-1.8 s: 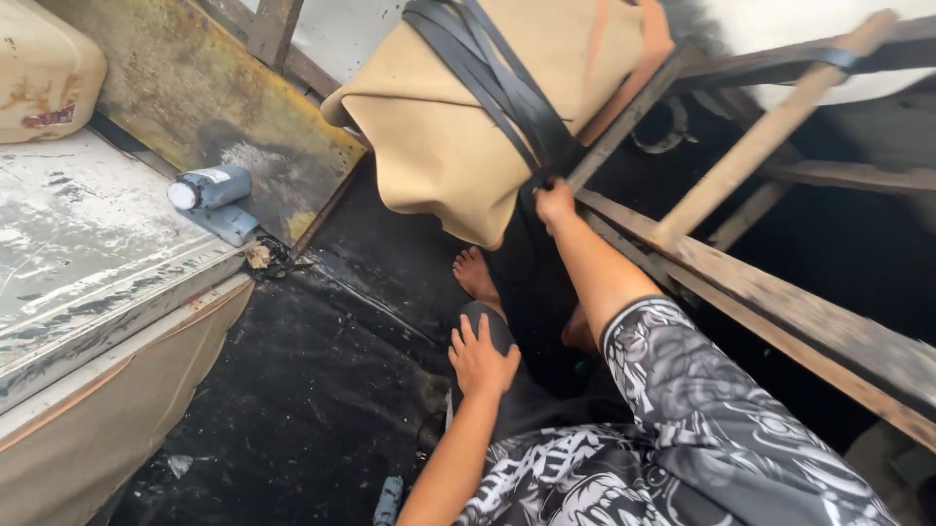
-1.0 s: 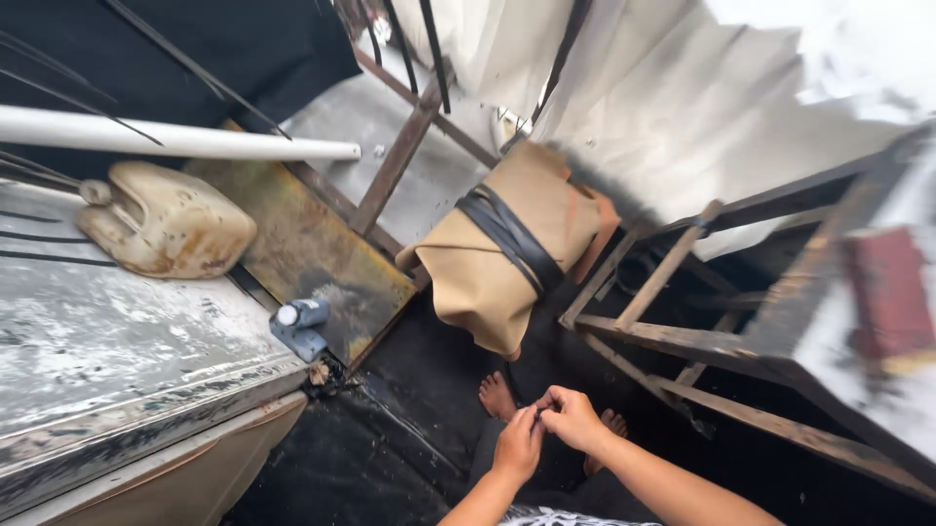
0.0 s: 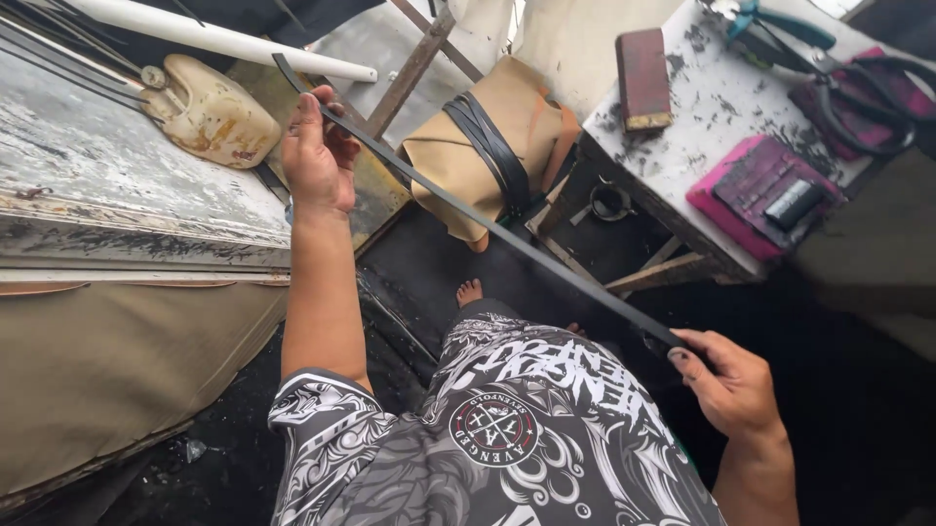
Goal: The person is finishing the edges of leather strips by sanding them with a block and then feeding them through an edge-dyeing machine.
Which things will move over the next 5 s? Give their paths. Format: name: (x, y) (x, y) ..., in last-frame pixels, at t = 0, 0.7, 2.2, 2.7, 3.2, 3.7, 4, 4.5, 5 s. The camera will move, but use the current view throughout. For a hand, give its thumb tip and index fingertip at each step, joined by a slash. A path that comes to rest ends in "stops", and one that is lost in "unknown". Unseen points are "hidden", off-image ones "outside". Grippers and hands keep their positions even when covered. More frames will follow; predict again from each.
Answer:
black leather strip: (490, 226) (467, 238) (534, 336) (506, 296) (495, 278) (513, 300) (521, 301) (512, 312) (513, 301)
reddish-brown sanding block: (643, 79) (643, 79) (643, 79) (643, 79) (646, 93) (544, 209) (570, 202) (576, 212) (597, 203)
left hand: (305, 98)/(326, 93) (276, 103)/(287, 118) (477, 259)/(492, 242) (512, 289)/(521, 276) (497, 253)/(508, 220) (521, 265)/(533, 228) (529, 277)/(546, 236) (515, 303)/(544, 242) (508, 302)/(545, 243)
right hand: (673, 361)/(671, 338) (670, 380)/(661, 363) (599, 330)/(592, 321) (559, 245)/(556, 235) (639, 128)/(657, 96) (543, 274)/(552, 247) (560, 271)/(569, 244) (563, 280)/(577, 256) (587, 267)/(598, 242)

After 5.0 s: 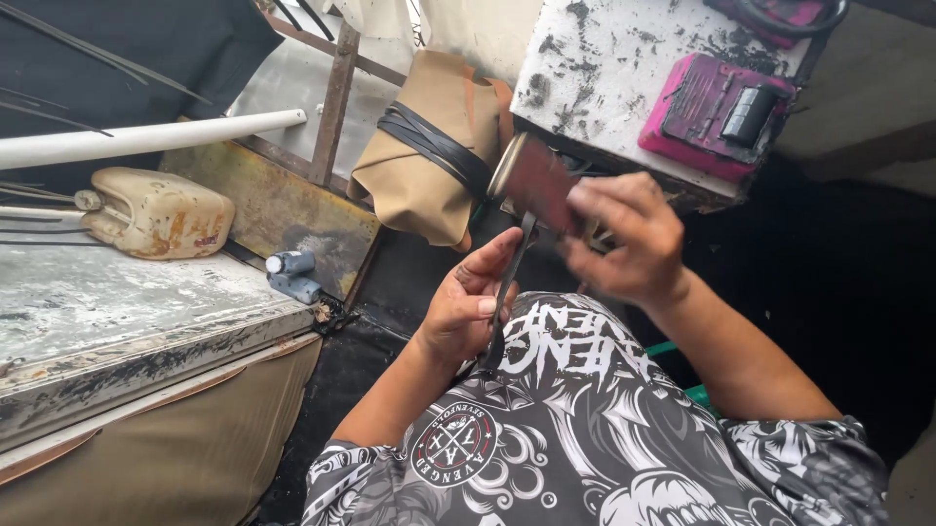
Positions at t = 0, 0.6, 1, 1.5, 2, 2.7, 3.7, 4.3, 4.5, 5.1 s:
black leather strip: (500, 307) (497, 329) (498, 312) (510, 285) (490, 330) (490, 334) (473, 356) (482, 328) (489, 322) (506, 315)
reddish-brown sanding block: (541, 187) (501, 272) (512, 218) (518, 188) (484, 257) (465, 274) (472, 284) (552, 182) (562, 177) (522, 267)
left hand: (496, 310)/(510, 237) (512, 283)/(521, 224) (498, 293)/(513, 223) (500, 275)/(508, 246) (493, 285)/(502, 241) (475, 280)/(495, 218) (483, 292)/(485, 228) (484, 309)/(492, 264) (493, 297)/(504, 272) (505, 304)/(523, 236)
right hand: (556, 253)/(558, 225) (547, 309)/(538, 274) (546, 269)/(545, 234) (548, 241)/(553, 199) (533, 288)/(526, 260) (514, 300)/(508, 263) (522, 294)/(509, 269) (570, 246)/(585, 203) (578, 245)/(595, 201) (561, 295)/(553, 269)

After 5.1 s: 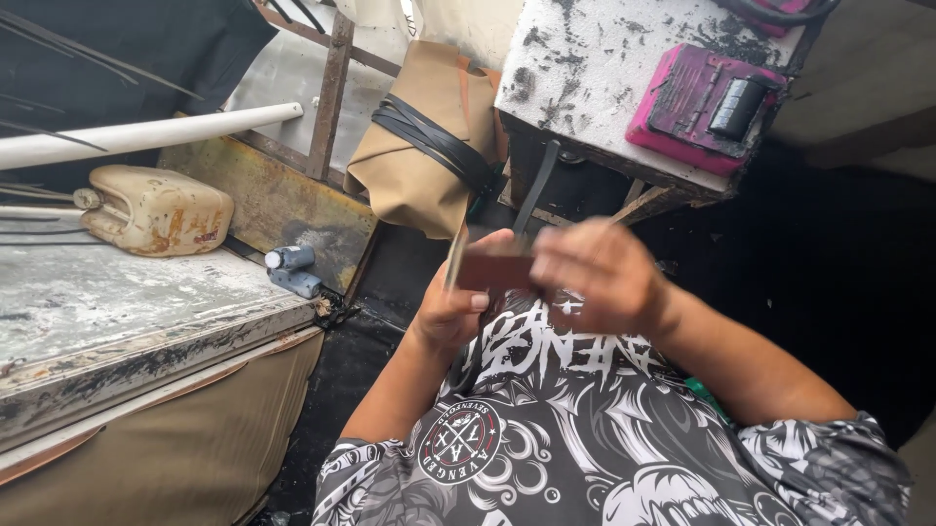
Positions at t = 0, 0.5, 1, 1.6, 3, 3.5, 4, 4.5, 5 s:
black leather strip: (491, 314) (496, 308) (493, 313) (475, 284) (601, 229) (616, 139) (625, 57) (581, 36) (533, 23)
reddish-brown sanding block: (500, 269) (508, 248) (512, 248) (520, 199) (584, 31) stops
left hand: (491, 303)/(509, 234) (495, 288)/(509, 243) (491, 297)/(511, 233) (474, 312)/(493, 232) (546, 230)/(549, 216) (511, 126)/(494, 123) (577, 55)/(560, 50) (539, 22)/(518, 21) outside
right hand: (545, 294)/(536, 268) (553, 272)/(544, 244) (556, 278)/(548, 248) (571, 236)/(564, 194) (706, 231)/(680, 200) (828, 167)/(807, 155) (761, 104)/(775, 87) (746, 97)/(753, 93) (739, 97)/(742, 90)

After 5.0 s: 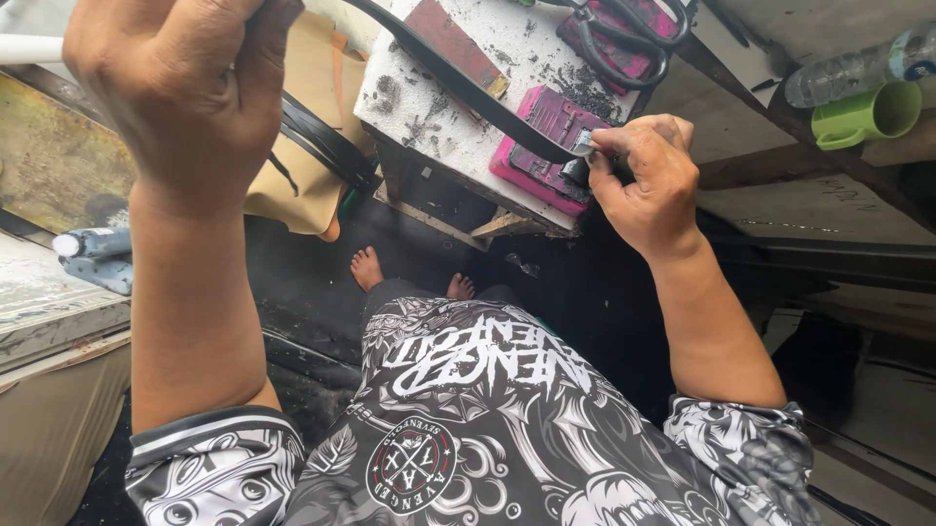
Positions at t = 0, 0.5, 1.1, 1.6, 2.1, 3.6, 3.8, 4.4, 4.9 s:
black leather strip: (402, 37) (390, 62) (476, 107) (485, 114) (519, 129) (582, 167) (540, 136) (533, 139) (600, 177)
left hand: outside (267, 4)/outside (459, 120)/(463, 96) (469, 89)/(463, 104) (500, 94)/(496, 122) (562, 159)/(573, 153) (515, 121)/(514, 117) (515, 105)/(500, 130) (583, 148)/(571, 163)
right hand: (597, 147)/(599, 143) (600, 149)/(589, 157) (601, 152)/(589, 161) (603, 156)/(585, 156) (634, 174)/(619, 176) (639, 186)/(627, 187) (631, 170)/(611, 165) (617, 173)/(601, 170) (683, 213)/(659, 210)

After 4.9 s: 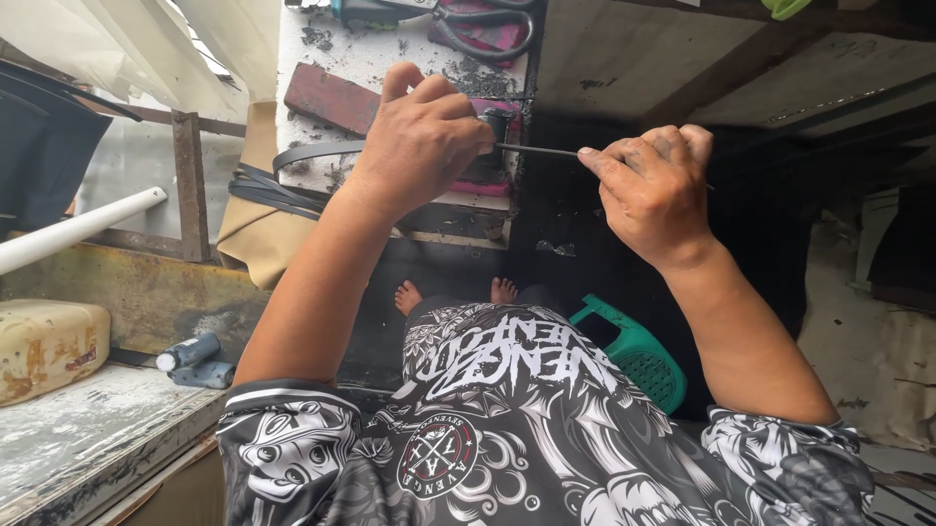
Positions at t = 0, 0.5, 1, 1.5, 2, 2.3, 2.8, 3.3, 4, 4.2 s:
black leather strip: (512, 148) (526, 166) (416, 143) (426, 139) (505, 146) (538, 149) (533, 166) (510, 174) (425, 137) (427, 138)
left hand: (485, 128)/(480, 146) (506, 157)/(510, 150) (369, 148)/(375, 139) (381, 123)/(372, 135) (451, 129)/(448, 143) (490, 135)/(486, 146) (478, 149)/(481, 142) (483, 163)/(485, 153) (344, 139)/(343, 134) (353, 128)/(345, 133)
right hand: (610, 149)/(581, 156) (564, 161)/(544, 158) (530, 133)/(502, 135) (520, 133)/(499, 141) (605, 144)/(577, 155) (645, 150)/(614, 157) (631, 171)/(610, 168) (558, 167)/(539, 167) (530, 134)/(501, 134) (528, 132)/(500, 136)

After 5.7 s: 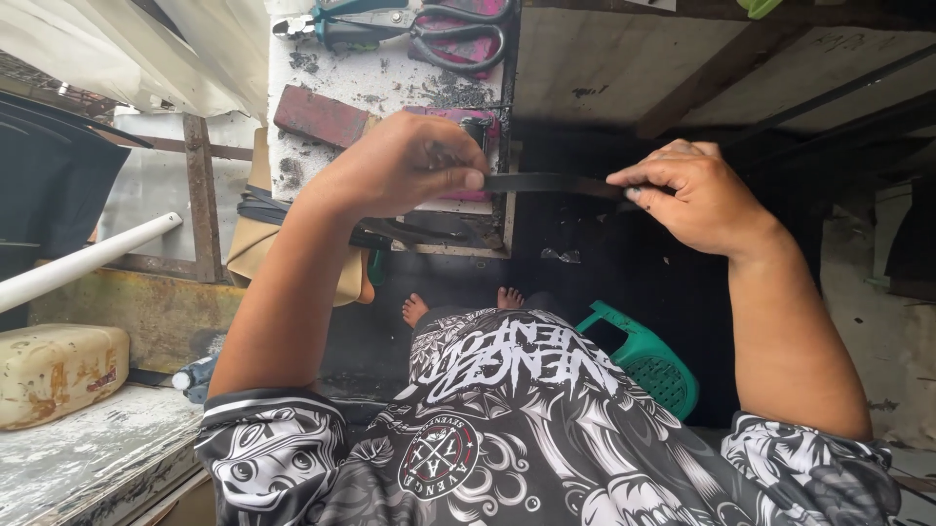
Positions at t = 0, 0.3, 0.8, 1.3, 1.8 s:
black leather strip: (541, 181) (549, 187) (535, 205) (427, 171) (398, 149)
left hand: (481, 181)/(480, 177) (493, 186)/(493, 191) (513, 200)/(508, 201) (316, 178)/(319, 166) (298, 134)/(293, 150)
right hand: (634, 190)/(613, 181) (643, 196)/(611, 193) (570, 191)/(543, 193) (543, 168)/(518, 164) (507, 149)/(478, 150)

